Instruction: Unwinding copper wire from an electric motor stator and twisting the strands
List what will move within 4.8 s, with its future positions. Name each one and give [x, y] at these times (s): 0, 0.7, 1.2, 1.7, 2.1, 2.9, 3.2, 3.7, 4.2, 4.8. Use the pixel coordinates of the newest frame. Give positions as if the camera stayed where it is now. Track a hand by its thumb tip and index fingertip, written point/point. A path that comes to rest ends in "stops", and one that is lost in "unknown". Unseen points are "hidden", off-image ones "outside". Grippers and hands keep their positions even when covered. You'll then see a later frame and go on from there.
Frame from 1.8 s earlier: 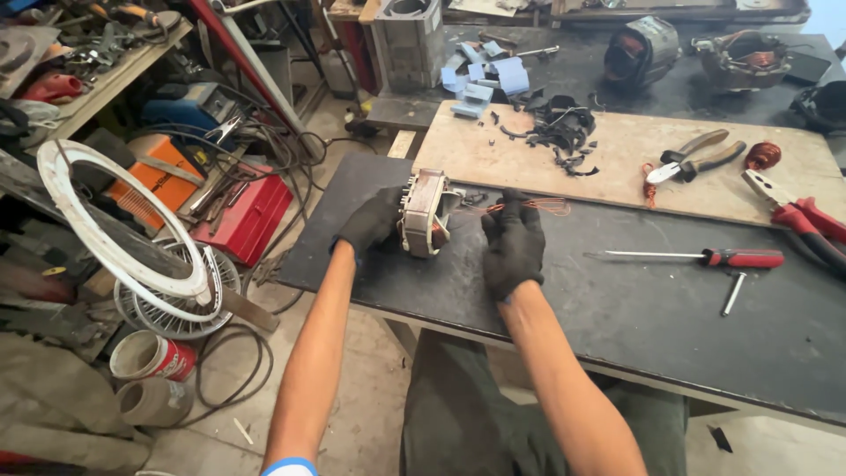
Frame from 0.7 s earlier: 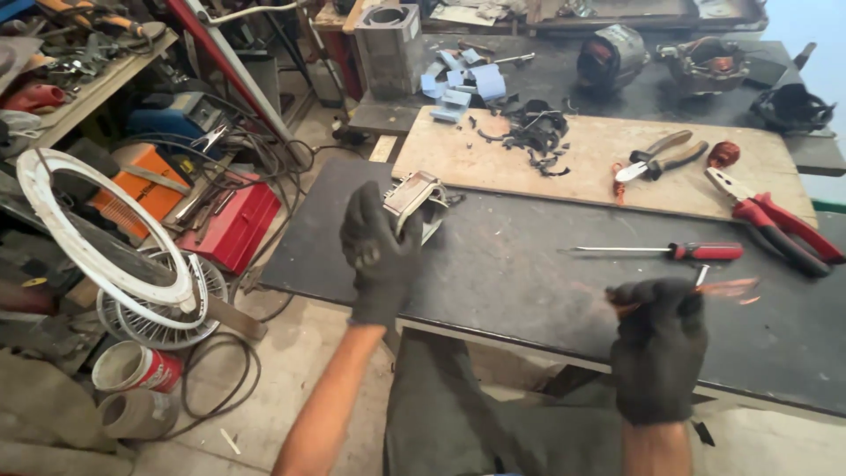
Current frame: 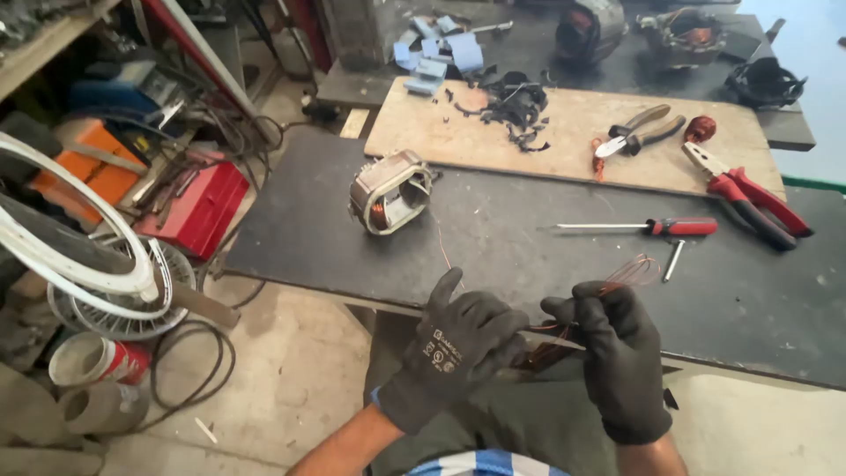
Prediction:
bundle of copper wire strands: [598, 291] [528, 331] [510, 323] [508, 264] [494, 304] [492, 281] [489, 286] [483, 307] [480, 286] [469, 309]
left hand: [519, 337]/[524, 320] [511, 338]/[502, 343] [500, 324]/[489, 327] [479, 283]/[484, 273] [455, 279]/[482, 283] [473, 303]/[475, 284] [475, 286]/[478, 278] [474, 274]/[481, 271] [464, 296]/[467, 296] [465, 294]/[474, 275]
right hand: [587, 296]/[579, 297] [548, 377]/[549, 340] [558, 343]/[523, 318] [535, 292]/[520, 271] [523, 321]/[507, 306] [520, 307]/[519, 286] [519, 300]/[501, 286] [515, 314]/[495, 303] [511, 302]/[501, 291] [492, 321]/[477, 324]

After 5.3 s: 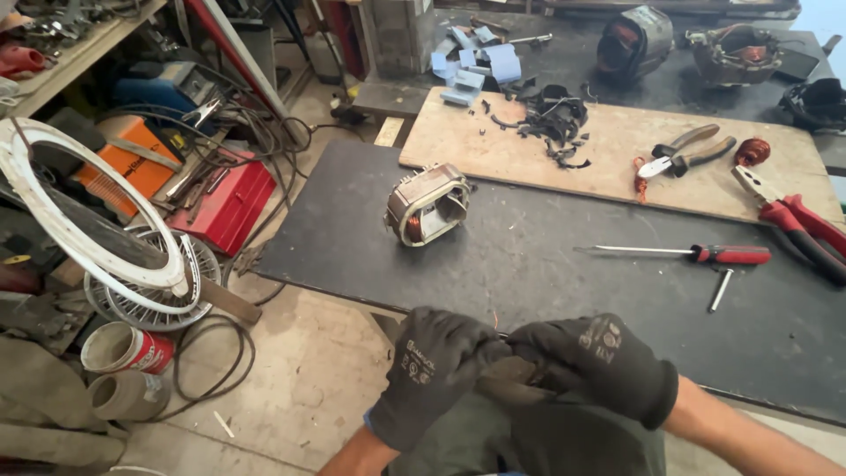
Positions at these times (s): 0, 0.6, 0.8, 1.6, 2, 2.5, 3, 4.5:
bundle of copper wire strands: [505, 338] [500, 372] [500, 366] [587, 306] [585, 305] [620, 270] hidden [561, 255]
left hand: [507, 348]/[489, 342] [449, 373]/[462, 362] [452, 371]/[463, 375] [476, 356]/[478, 334] [483, 355]/[490, 342] [515, 378]/[521, 368] [394, 236]/[357, 199] [401, 199]/[401, 179]
right hand: [534, 368]/[515, 344] [544, 392]/[517, 366] [527, 376]/[505, 358] [554, 325]/[541, 325] [551, 324]/[540, 330] [596, 289]/[577, 292] [650, 293]/[664, 236] [432, 222]/[429, 211]

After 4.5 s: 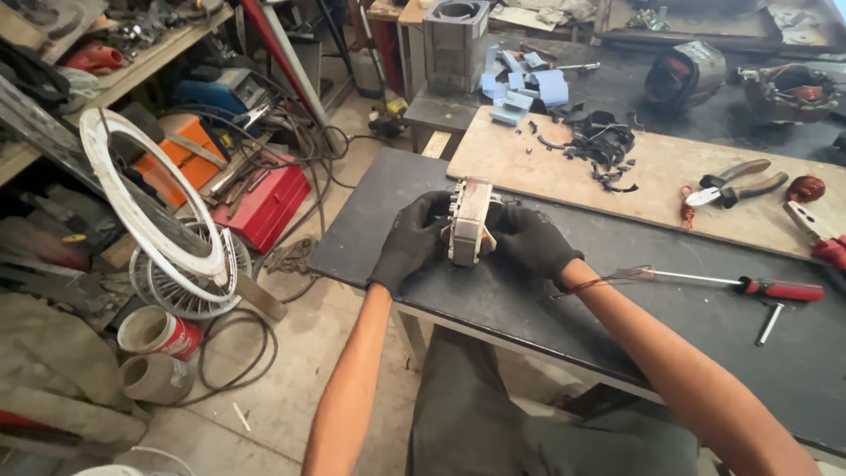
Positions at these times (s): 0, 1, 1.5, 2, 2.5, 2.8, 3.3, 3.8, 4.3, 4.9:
electric motor stator with copper coil: [471, 221] [466, 227] [468, 224] [469, 224] [499, 230] [510, 232] [511, 231] [503, 231] [455, 222] [459, 223]
bundle of copper wire strands: [608, 279] [750, 309] [732, 402] [712, 373] [746, 360] [768, 352] [807, 337] hidden hidden hidden
left hand: [452, 214]/[452, 194] [447, 216]/[451, 196] [444, 206]/[452, 191] [448, 208]/[450, 195] [461, 210]/[462, 192] [467, 209]/[465, 197] [538, 250]/[514, 213] [536, 250]/[523, 235] [429, 222]/[437, 217] [440, 224]/[441, 214]
right hand: [480, 238]/[477, 227] [609, 208]/[594, 208] [505, 236]/[497, 224] [466, 236]/[465, 223] [570, 218]/[559, 210] [563, 232]/[556, 226] [531, 251]/[518, 243] [570, 255]/[555, 251] [606, 243]/[589, 235] [534, 209]/[526, 198]

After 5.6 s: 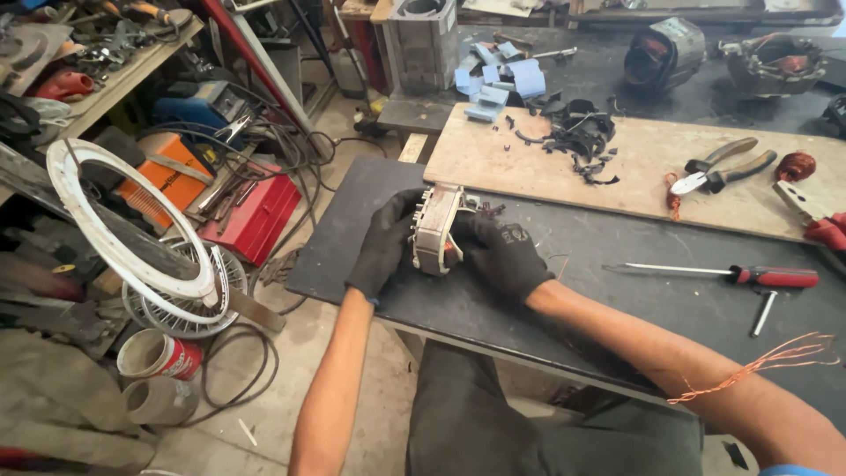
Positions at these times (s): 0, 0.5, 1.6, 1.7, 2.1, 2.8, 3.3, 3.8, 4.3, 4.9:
bundle of copper wire strands: [753, 368] [767, 375] hidden hidden [766, 443] [732, 435] [788, 460] hidden hidden hidden
left hand: [423, 206]/[423, 184] [413, 201]/[413, 187] [403, 198]/[426, 186] [402, 198]/[427, 186] [402, 194]/[430, 185] [417, 185]/[424, 183] [419, 192]/[435, 185] [409, 201]/[429, 187] [420, 204]/[429, 183] [422, 203]/[436, 188]
right hand: [461, 247]/[458, 232] [498, 228]/[485, 216] [592, 242]/[584, 227] [558, 228]/[550, 208] [491, 252]/[481, 237] [460, 244]/[457, 228] [483, 231]/[475, 219] [503, 229]/[491, 227] [543, 306]/[534, 300] [478, 249]/[475, 233]

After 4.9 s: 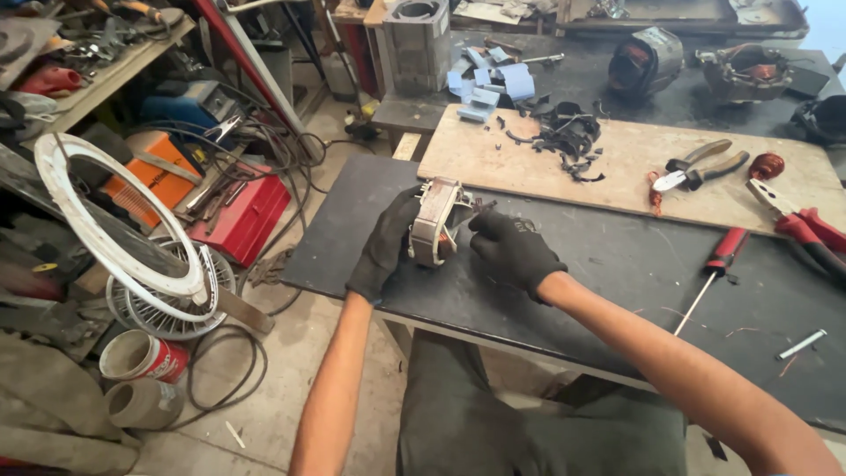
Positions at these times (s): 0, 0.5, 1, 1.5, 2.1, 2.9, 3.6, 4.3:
electric motor stator with copper coil: [438, 222] [437, 222] [439, 220] [436, 222] [419, 217] [399, 209] stops
bundle of copper wire strands: hidden hidden hidden hidden hidden hidden outside [538, 471]
left hand: [418, 199]/[430, 186] [416, 198]/[417, 184] [416, 196]/[427, 195] [406, 201]/[413, 193] [419, 215]/[407, 185] [402, 232]/[376, 172] outside/[691, 435] [506, 405]/[524, 449]
right hand: [471, 245]/[468, 229] [441, 231]/[436, 225] [546, 273]/[531, 270] [524, 299]/[514, 283] outside outside outside outside/[548, 465]

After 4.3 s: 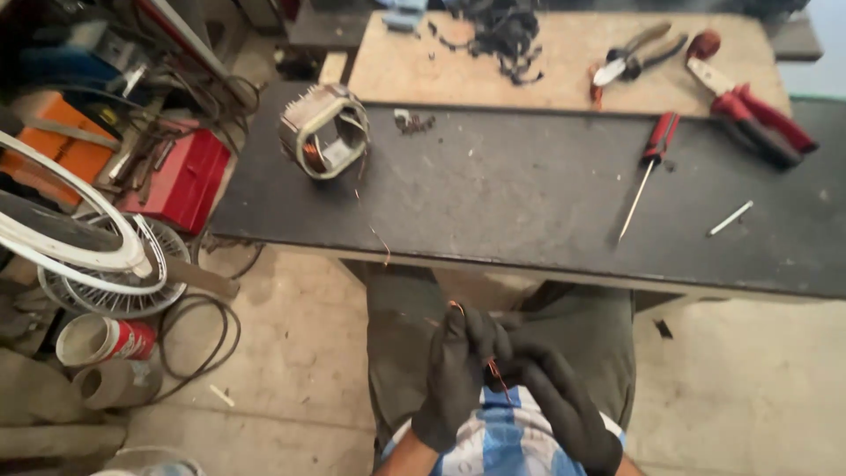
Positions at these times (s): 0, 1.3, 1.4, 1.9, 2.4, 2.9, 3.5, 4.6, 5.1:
bundle of copper wire strands: [492, 366] [481, 368] [481, 365] [470, 364] [475, 311] [470, 310] [524, 363] [522, 341] [512, 373]
left hand: [454, 312]/[475, 349] [417, 287]/[430, 331] [420, 288]/[432, 332] [405, 294]/[405, 337] [494, 318]/[509, 324] [474, 305]/[480, 319] [524, 348]/[535, 351] [519, 355]/[523, 348] [496, 354]/[516, 349]
right hand: [524, 377]/[504, 360] [496, 386]/[502, 402] [498, 386]/[503, 402] [492, 387]/[488, 393] [503, 369]/[491, 348] [576, 358]/[574, 340] [549, 369]/[538, 346] [533, 359]/[529, 371] [524, 376]/[518, 368]

